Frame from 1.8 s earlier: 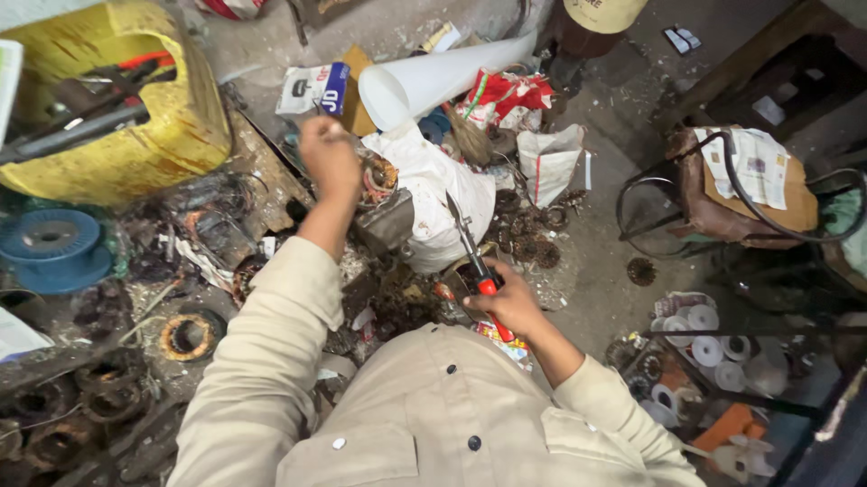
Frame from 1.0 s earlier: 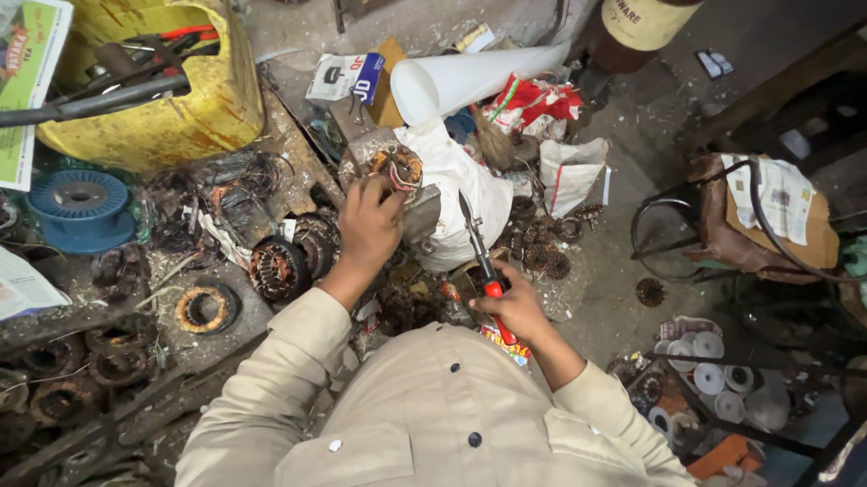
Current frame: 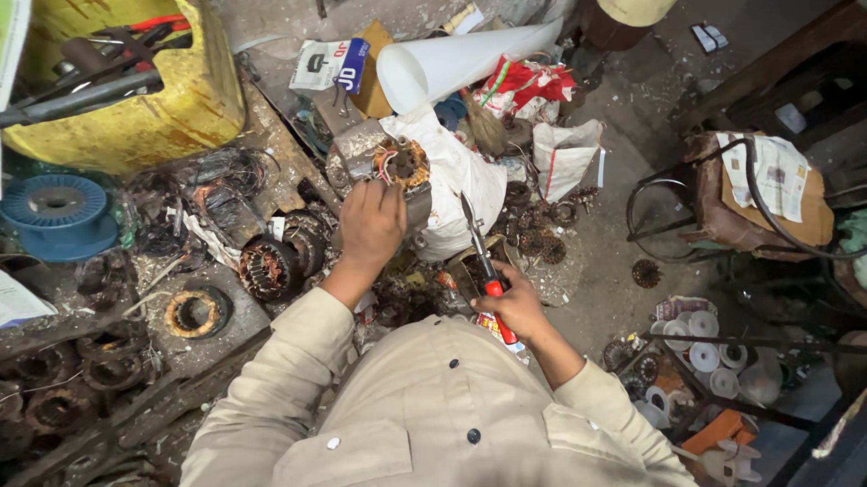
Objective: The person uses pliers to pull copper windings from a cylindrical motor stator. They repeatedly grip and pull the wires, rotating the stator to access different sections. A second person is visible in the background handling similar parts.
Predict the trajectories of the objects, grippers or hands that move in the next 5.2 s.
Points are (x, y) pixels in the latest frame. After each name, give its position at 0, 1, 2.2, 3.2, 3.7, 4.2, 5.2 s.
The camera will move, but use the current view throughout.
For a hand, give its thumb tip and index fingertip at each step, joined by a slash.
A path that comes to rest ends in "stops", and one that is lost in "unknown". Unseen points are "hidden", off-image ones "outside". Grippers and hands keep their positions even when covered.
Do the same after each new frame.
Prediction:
left hand: (399, 192)/(395, 187) (280, 163)/(266, 171) (363, 168)/(350, 168) (352, 172)/(348, 174) (384, 212)/(380, 202) (387, 201)/(379, 197) (387, 187)/(378, 184)

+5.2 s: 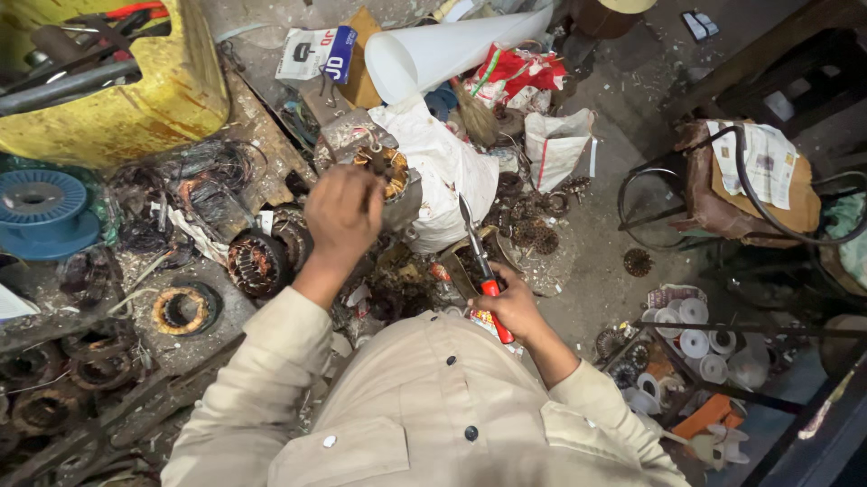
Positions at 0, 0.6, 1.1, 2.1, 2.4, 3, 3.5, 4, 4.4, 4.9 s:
left hand: (381, 181)/(372, 177) (382, 200)/(377, 189) (386, 196)/(378, 191) (388, 195)/(382, 193) (350, 160)/(356, 181) (383, 181)/(350, 140) (421, 166)/(418, 160) (391, 167)/(390, 170) (385, 181)/(386, 183) (336, 162)/(323, 159)
right hand: (473, 302)/(484, 267) (473, 303)/(486, 268) (469, 305)/(482, 270) (470, 306)/(483, 271) (470, 306)/(482, 272) (471, 303)/(482, 270) (471, 306)/(485, 273) (473, 305)/(485, 271) (462, 302)/(471, 255) (462, 299)/(467, 257)

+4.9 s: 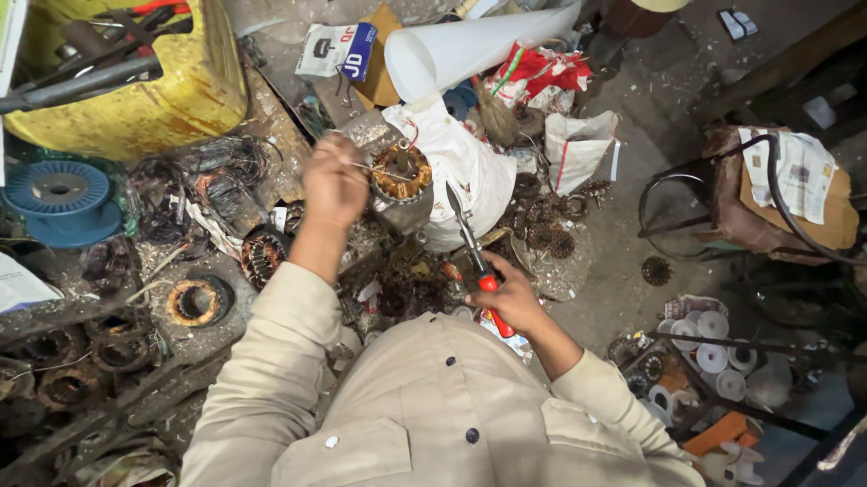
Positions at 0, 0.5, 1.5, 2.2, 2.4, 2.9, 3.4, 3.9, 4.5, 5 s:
metal snips with red and black handles: (475, 256) (474, 253) (483, 254) (458, 210) (419, 112) (415, 119) (407, 121) (459, 126) (400, 122) (411, 120)
copper-wound stator with shaft: (401, 173) (401, 173) (401, 173) (402, 175) hidden hidden hidden (399, 173) (348, 163) (348, 163)
left hand: (347, 157)/(333, 154) (311, 173)/(307, 128) (331, 98)/(336, 101) (399, 150)/(392, 137) (400, 154)/(390, 135) (402, 148)/(396, 139) (412, 178)/(412, 159) (370, 167)/(382, 154) (383, 169)/(382, 173) (396, 191)/(392, 177)
right hand: (470, 298)/(477, 256) (469, 299)/(476, 258) (476, 299)/(486, 260) (441, 247)/(463, 206) (398, 160)/(433, 125) (394, 160)/(427, 123) (390, 168)/(412, 133) (418, 163)/(449, 130) (393, 180)/(408, 126) (404, 174)/(421, 124)

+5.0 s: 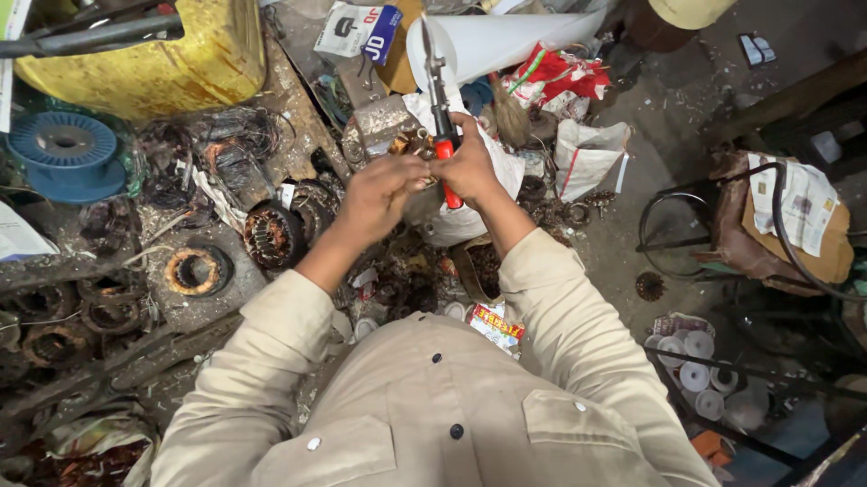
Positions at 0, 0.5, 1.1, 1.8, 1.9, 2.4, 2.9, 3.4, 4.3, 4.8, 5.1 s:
metal snips with red and black handles: (440, 112) (445, 111) (445, 111) (443, 102) (446, 111) (448, 106) (432, 106) (443, 102) (494, 228) (479, 216) (469, 218)
copper-wound stator with shaft: (413, 153) (413, 153) (413, 153) (413, 153) (413, 153) (413, 153) (413, 153) (413, 153) (413, 153) (374, 178) (372, 173)
left hand: (423, 185)/(420, 170) (412, 160)/(410, 161) (413, 144)/(421, 156) (385, 121)/(389, 143) (400, 114)/(399, 133) (419, 145)/(416, 166) (414, 147)/(415, 167) (416, 143)/(419, 165) (408, 156)/(398, 155) (413, 201)/(405, 128) (405, 197)/(401, 136)
right hand: (427, 167)/(449, 117) (421, 163)/(454, 119) (413, 153)/(459, 109) (415, 157)/(458, 115) (417, 157)/(463, 116) (421, 156)/(465, 117) (425, 156)/(456, 113) (419, 159)/(462, 118) (515, 276)/(497, 224) (507, 266)/(477, 225) (510, 277)/(455, 243)

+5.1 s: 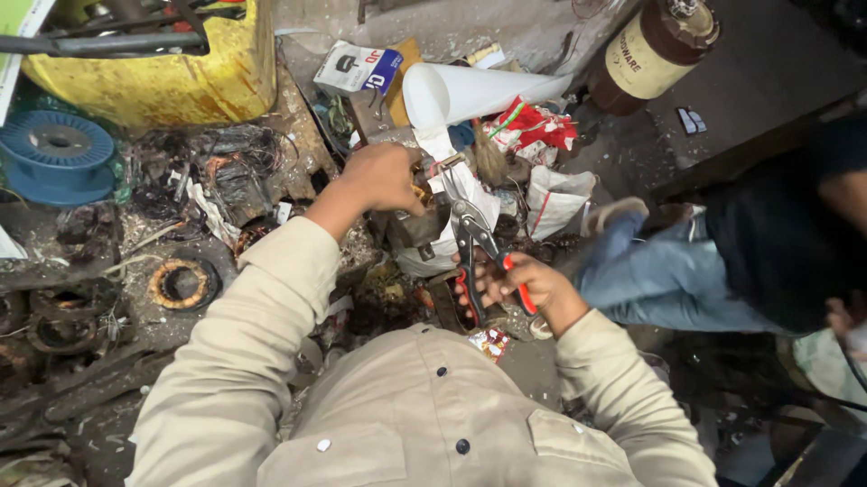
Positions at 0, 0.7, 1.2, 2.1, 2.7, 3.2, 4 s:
metal snips with red and black handles: (474, 237) (493, 215) (480, 220) (491, 244) (473, 238) (558, 214) (475, 229)
copper-wound stator with shaft: (413, 181) (434, 178) (441, 175) (447, 177) (444, 179) stops
left hand: (418, 215)/(415, 162) (439, 212)/(426, 181) (442, 216)/(426, 180) (442, 215)/(435, 171) (442, 218)/(441, 164) (439, 220)/(449, 164) (434, 219)/(438, 166)
right hand: (511, 289)/(459, 260) (503, 254)/(517, 221) (482, 258)/(490, 233) (526, 290)/(465, 257) (472, 278)/(480, 238) (538, 211)/(551, 195) (491, 274)/(457, 224)

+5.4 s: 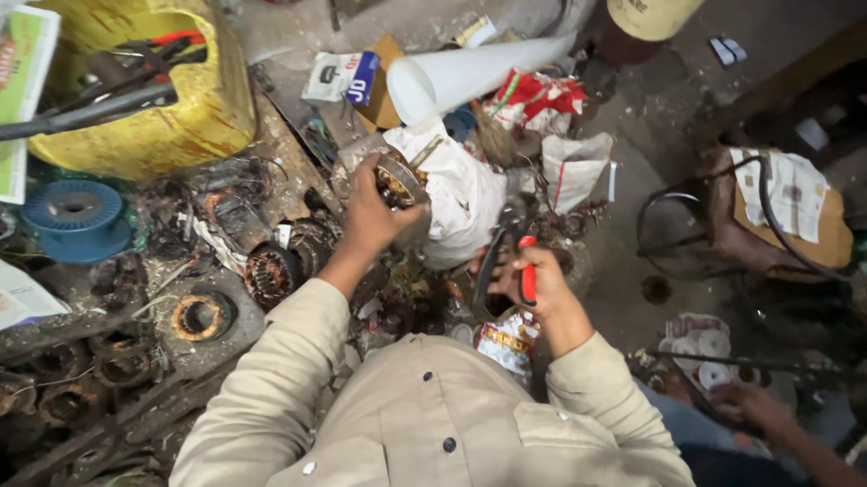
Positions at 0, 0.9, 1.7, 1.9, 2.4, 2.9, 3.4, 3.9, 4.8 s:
metal snips with red and black handles: (508, 243) (496, 268) (460, 291) (453, 303) (476, 290) (480, 302) (480, 293) (453, 311) (444, 319)
copper-wound stator with shaft: (398, 180) (361, 140) (326, 176) (324, 194) (359, 125) (342, 152) (316, 166) (342, 224) (343, 237)
left hand: (424, 207)/(373, 151) (373, 178)/(362, 113) (304, 220)/(323, 118) (294, 242)/(323, 136) (375, 159)/(359, 88) (340, 198)/(357, 140) (327, 197)/(305, 124) (340, 274)/(331, 183) (365, 277)/(324, 223)
right hand: (522, 261)/(486, 247) (499, 304)/(472, 292) (479, 340)/(463, 270) (478, 347)/(457, 279) (484, 342)/(476, 271) (491, 350)/(483, 280) (488, 346)/(483, 277) (475, 352)/(466, 279) (487, 375)/(451, 309)

